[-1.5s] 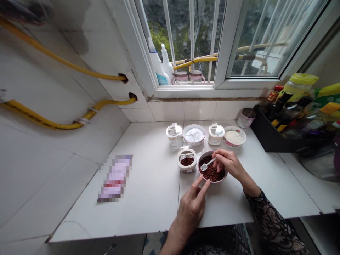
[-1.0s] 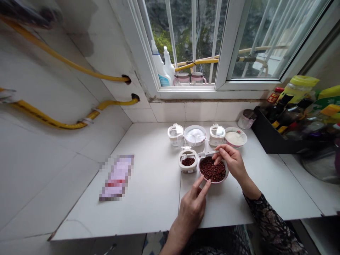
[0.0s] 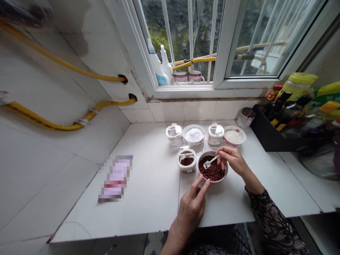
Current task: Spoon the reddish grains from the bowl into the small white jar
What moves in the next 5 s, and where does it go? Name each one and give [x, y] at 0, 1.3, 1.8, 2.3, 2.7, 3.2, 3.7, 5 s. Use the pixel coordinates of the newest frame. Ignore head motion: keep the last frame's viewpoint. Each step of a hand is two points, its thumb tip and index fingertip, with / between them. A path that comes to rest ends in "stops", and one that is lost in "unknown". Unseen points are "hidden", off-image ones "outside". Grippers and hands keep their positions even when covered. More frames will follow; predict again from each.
small white plastic spoon: [212, 161] [210, 160] [208, 161] [210, 159] [208, 152] [207, 154] [209, 159] [212, 160]
right hand: [216, 152]/[217, 155] [213, 154]/[212, 159] [212, 154]/[211, 159] [215, 151]/[215, 154] [216, 146]/[214, 149] [217, 151]/[212, 152] [214, 153]/[211, 157] [216, 152]/[214, 155]

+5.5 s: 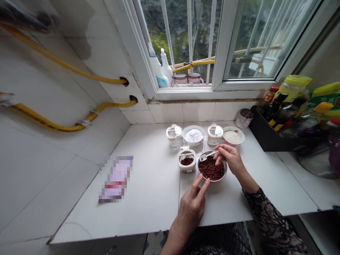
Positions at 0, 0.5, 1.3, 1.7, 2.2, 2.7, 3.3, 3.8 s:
small white plastic spoon: [209, 154] [195, 155] [209, 159] [208, 160] [209, 157] [189, 158] [207, 162] [210, 159]
right hand: [216, 147]/[215, 150] [211, 156]/[204, 157] [214, 152]/[211, 156] [213, 153]/[211, 156] [215, 149]/[215, 152] [202, 163]/[196, 164] [212, 155]/[209, 160] [214, 153]/[212, 157]

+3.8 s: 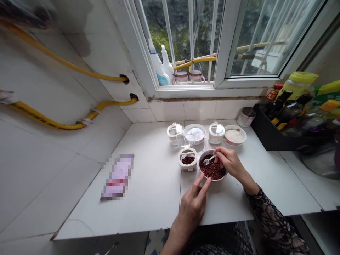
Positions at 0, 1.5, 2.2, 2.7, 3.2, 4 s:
small white plastic spoon: [211, 158] [211, 155] [211, 159] [210, 156] [194, 155] [209, 158]
right hand: [216, 152]/[214, 156] [218, 150]/[214, 152] [216, 152]/[214, 156] [216, 148]/[215, 151] [208, 157]/[202, 157] [215, 150]/[213, 154]

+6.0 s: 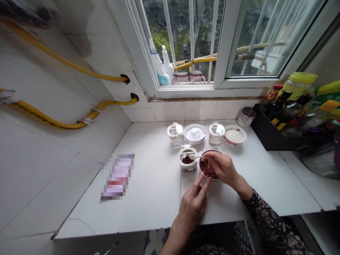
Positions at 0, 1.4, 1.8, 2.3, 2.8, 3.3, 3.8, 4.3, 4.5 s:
small white plastic spoon: [197, 157] [210, 160] [207, 151] [210, 154] [210, 159] [210, 159] [209, 159] stops
right hand: [209, 158]/[202, 158] [214, 151]/[214, 155] [216, 146]/[212, 148] [217, 149]/[214, 152] [214, 150]/[213, 155] [214, 151]/[213, 156] stops

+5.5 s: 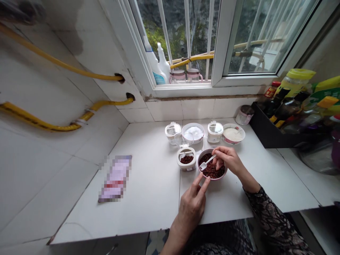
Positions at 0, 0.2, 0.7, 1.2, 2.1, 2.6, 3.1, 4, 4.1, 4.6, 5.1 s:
small white plastic spoon: [208, 161] [209, 158] [191, 157] [208, 162] [210, 159] [193, 155] [207, 159] [208, 159] [208, 160] [209, 159] [200, 152]
right hand: [212, 152]/[212, 155] [213, 149]/[213, 153] [204, 160]/[198, 161] [211, 154]/[211, 159] [213, 149]/[214, 153] [204, 156]/[199, 156] [212, 152]/[210, 156] [212, 151]/[212, 155] [211, 153]/[211, 157] [213, 150]/[213, 155] [211, 147]/[207, 149]

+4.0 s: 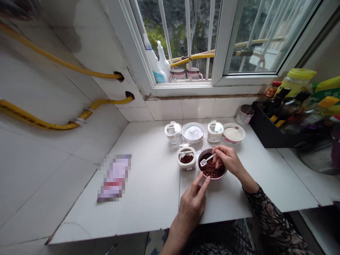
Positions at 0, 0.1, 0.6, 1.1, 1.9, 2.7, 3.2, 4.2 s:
small white plastic spoon: [208, 159] [208, 159] [209, 159] [200, 151] [208, 162] [209, 160] [208, 151] [210, 156]
right hand: [213, 150]/[212, 154] [211, 153]/[211, 157] [213, 150]/[213, 154] [211, 147]/[207, 149] [211, 154]/[211, 160] [212, 150]/[213, 155] [215, 144]/[214, 148] [213, 149]/[212, 154]

